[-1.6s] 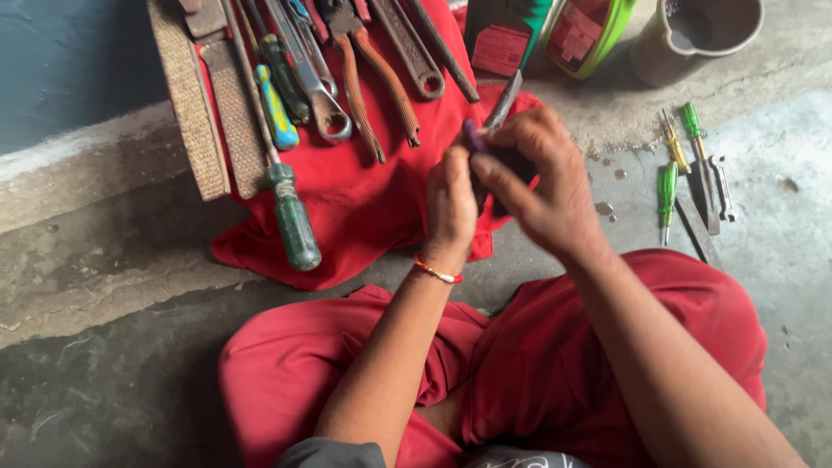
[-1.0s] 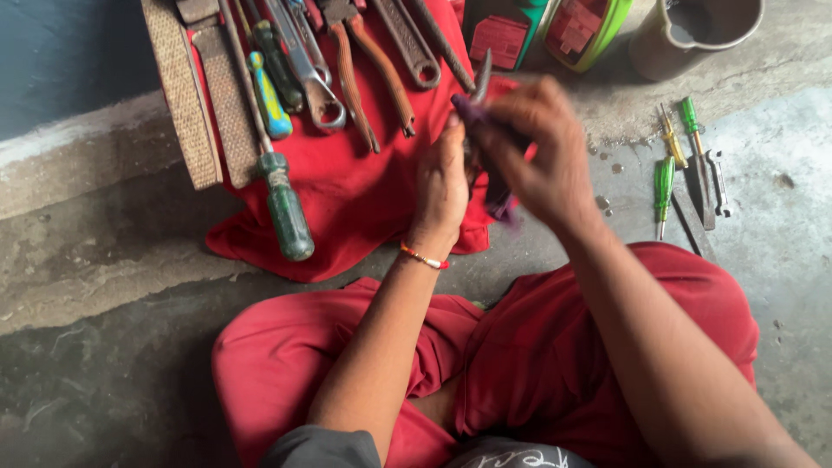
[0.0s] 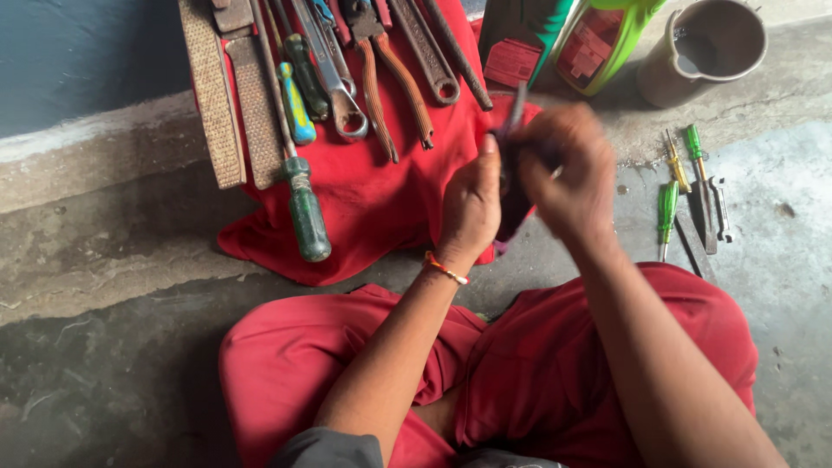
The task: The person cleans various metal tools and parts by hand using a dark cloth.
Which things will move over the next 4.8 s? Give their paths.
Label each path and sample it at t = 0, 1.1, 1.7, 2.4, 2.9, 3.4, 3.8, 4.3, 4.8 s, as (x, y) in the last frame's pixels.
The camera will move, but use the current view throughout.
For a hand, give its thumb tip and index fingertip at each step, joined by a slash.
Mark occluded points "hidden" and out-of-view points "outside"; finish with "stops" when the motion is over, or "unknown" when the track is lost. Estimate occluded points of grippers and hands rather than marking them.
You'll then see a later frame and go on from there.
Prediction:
dark purple cloth: (515, 189) (544, 145) (512, 159) (522, 165) (542, 165) (555, 160) (553, 156) (523, 176) (520, 182)
thick steel chisel: (511, 124) (534, 141) (497, 131) (518, 149) (528, 165) (543, 152) (525, 160) (490, 159) (481, 168)
left hand: (486, 146)/(495, 189) (519, 161)/(511, 208) (505, 155)/(501, 176) (520, 177)/(498, 189) (531, 186)/(506, 189) (538, 179)/(514, 182) (527, 192)/(529, 176) (449, 138)/(504, 116) (435, 153)/(484, 123)
right hand: (531, 156)/(525, 136) (552, 109)/(555, 93) (513, 143)/(517, 129) (528, 143)/(533, 132) (536, 105)/(549, 113) (615, 87)/(574, 108) (581, 84)/(558, 106) (518, 151)/(529, 136) (522, 156)/(530, 148)

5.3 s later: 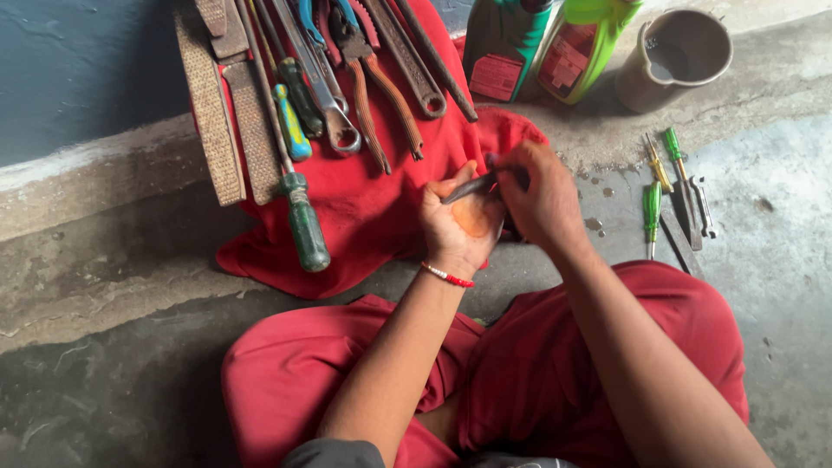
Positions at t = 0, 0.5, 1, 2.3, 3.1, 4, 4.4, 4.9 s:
dark purple cloth: (508, 195) (500, 191) (530, 182) (530, 182) hidden hidden (520, 175) (698, 114)
thick steel chisel: (471, 187) (474, 190) (500, 172) (338, 29) (267, 88) (255, 109) stops
left hand: (449, 181)/(476, 160) (451, 189)/(486, 154) (493, 199)/(494, 116) (294, 166)/(223, 128) (296, 168)/(227, 132) (393, 155)/(348, 90) (554, 246)/(564, 206) (694, 177)/(687, 94)
right hand: (503, 174)/(506, 163) (511, 157)/(516, 151) (549, 145)/(541, 152) (334, 62)/(351, 32) (266, 85)/(280, 72) (443, 124)/(457, 119) (516, 200)/(544, 189) (806, 106)/(781, 99)

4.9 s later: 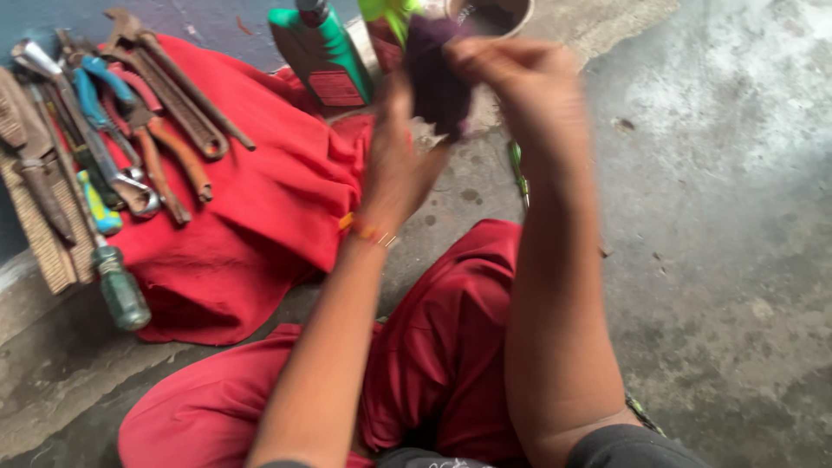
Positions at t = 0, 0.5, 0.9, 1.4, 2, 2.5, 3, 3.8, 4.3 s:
dark purple cloth: (438, 75) (657, 177) (629, 207) (550, 184) (404, 142) (374, 160) (393, 142) (380, 186) (380, 189)
short flat metal tool: (556, 143) (556, 143) (556, 143) (535, 122) (374, 192) (359, 187) (365, 176) (366, 142) (361, 139)
left hand: (452, 133)/(402, 66) (565, 127)/(574, 123) (539, 148)/(544, 135) (499, 136)/(501, 81) (379, 215)/(390, 225) (358, 185)/(370, 175) (343, 188)/(368, 172) (364, 192)/(364, 163) (358, 193)/(347, 160)
right hand: (463, 49)/(458, 46) (679, 153)/(686, 144) (561, 166)/(575, 157) (542, 140)/(553, 132) (353, 119)/(372, 89) (349, 153)/(342, 127) (375, 127)/(366, 90) (370, 193)/(336, 177) (369, 186)/(332, 174)

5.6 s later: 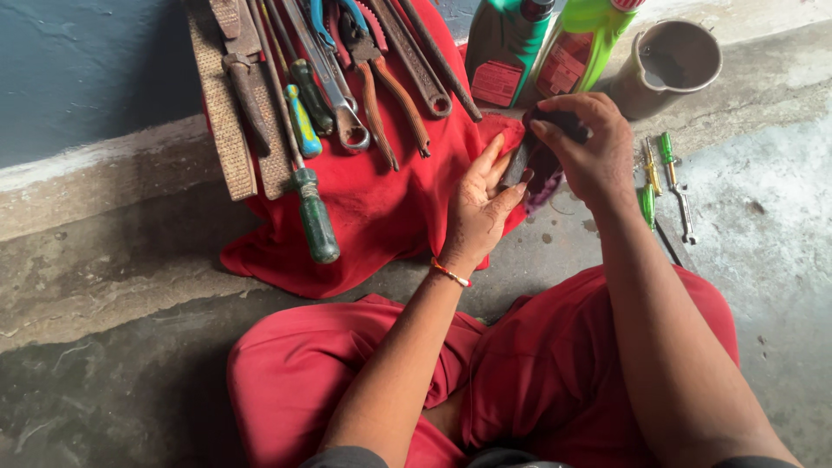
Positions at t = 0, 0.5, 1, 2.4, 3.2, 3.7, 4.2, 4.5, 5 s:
dark purple cloth: (550, 156) (553, 148) (552, 135) (528, 198) (515, 194) (517, 200) (553, 144) (561, 158) (571, 139)
short flat metal tool: (519, 162) (520, 162) (513, 166) (502, 165) (527, 143) (520, 142) (534, 151) (536, 170) (539, 165)
left hand: (522, 188)/(502, 135) (516, 194)/(496, 140) (510, 192)/(495, 142) (492, 184)/(489, 144) (501, 181)/(495, 144) (489, 168)/(498, 143) (512, 174)/(508, 143) (535, 204)/(513, 150) (510, 180)/(522, 164)
right hand: (536, 128)/(546, 106) (544, 125)/(551, 111) (531, 120)/(541, 108) (533, 135)/(530, 123) (513, 185)/(513, 165) (506, 184)/(508, 167) (560, 108)/(563, 104) (562, 121)/(571, 114) (574, 100)/(596, 98)

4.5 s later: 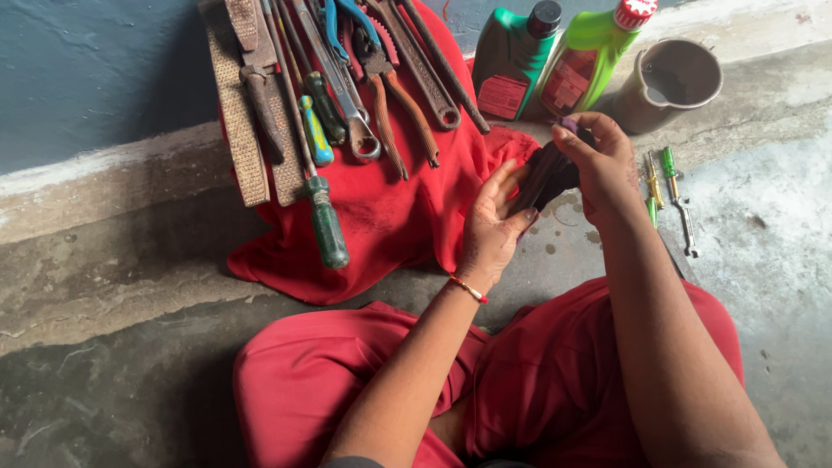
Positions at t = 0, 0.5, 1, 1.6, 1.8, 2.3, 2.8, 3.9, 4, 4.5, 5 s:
dark purple cloth: (559, 169) (568, 150) (541, 165) (520, 204) (534, 190) (542, 171) (536, 214) (526, 186) (521, 191) (521, 195) (550, 174)
short flat metal tool: (534, 181) (538, 176) (511, 192) (518, 159) (519, 177) (521, 171) (524, 167) (512, 176) (514, 163) (504, 188) (521, 174)
left hand: (534, 213)/(513, 162) (509, 190)/(521, 174) (499, 189)/(494, 166) (505, 191)/(493, 162) (509, 191)/(498, 165) (512, 190)/(501, 163) (504, 185)/(501, 164) (494, 176)/(493, 158) (497, 174)/(495, 159) (491, 178)/(490, 162) (496, 184)/(496, 167)
right hand: (560, 133)/(568, 126) (571, 113)/(591, 112) (528, 160)/(530, 146) (517, 199)/(519, 184) (537, 150)/(547, 142) (541, 146)/(549, 137) (525, 193)/(527, 181) (511, 177)/(533, 157) (508, 179)/(528, 165) (507, 177)/(533, 168) (550, 140)/(581, 132)

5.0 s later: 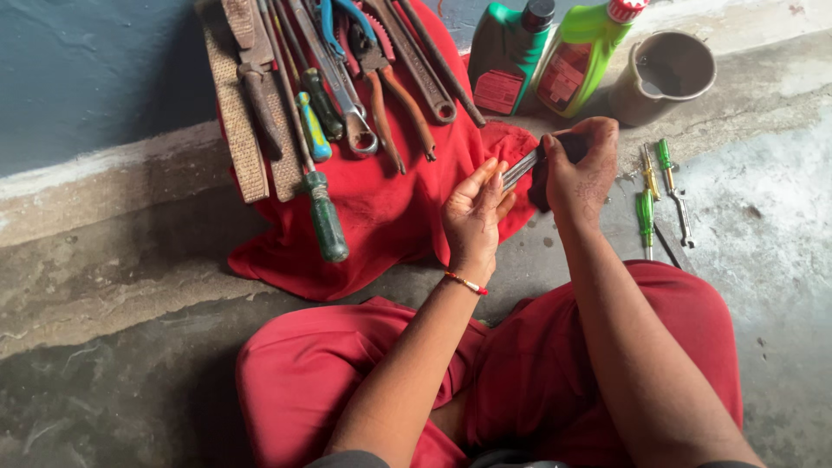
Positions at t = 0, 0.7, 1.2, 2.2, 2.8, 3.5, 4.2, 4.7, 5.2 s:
dark purple cloth: (550, 169) (537, 194) (521, 198) (499, 188) (499, 197) (515, 218) stops
short flat metal tool: (520, 169) (516, 176) (502, 193) (500, 165) (508, 150) (496, 175) (354, 124) (247, 130) (248, 141)
left hand: (496, 179)/(495, 163) (503, 181)/(506, 166) (501, 188)/(501, 195) (480, 170)/(489, 191) (485, 174)/(498, 188) (449, 179)/(472, 189) (234, 159)/(240, 120) (216, 170)/(203, 148) (224, 164)/(214, 139)
right hand: (548, 135)/(579, 128) (542, 142)/(543, 145) (507, 162)/(513, 156) (516, 162)/(507, 150) (510, 165)/(507, 156) (543, 147)/(541, 126) (371, 180)/(378, 156) (243, 143)/(261, 129) (249, 148)/(263, 123)

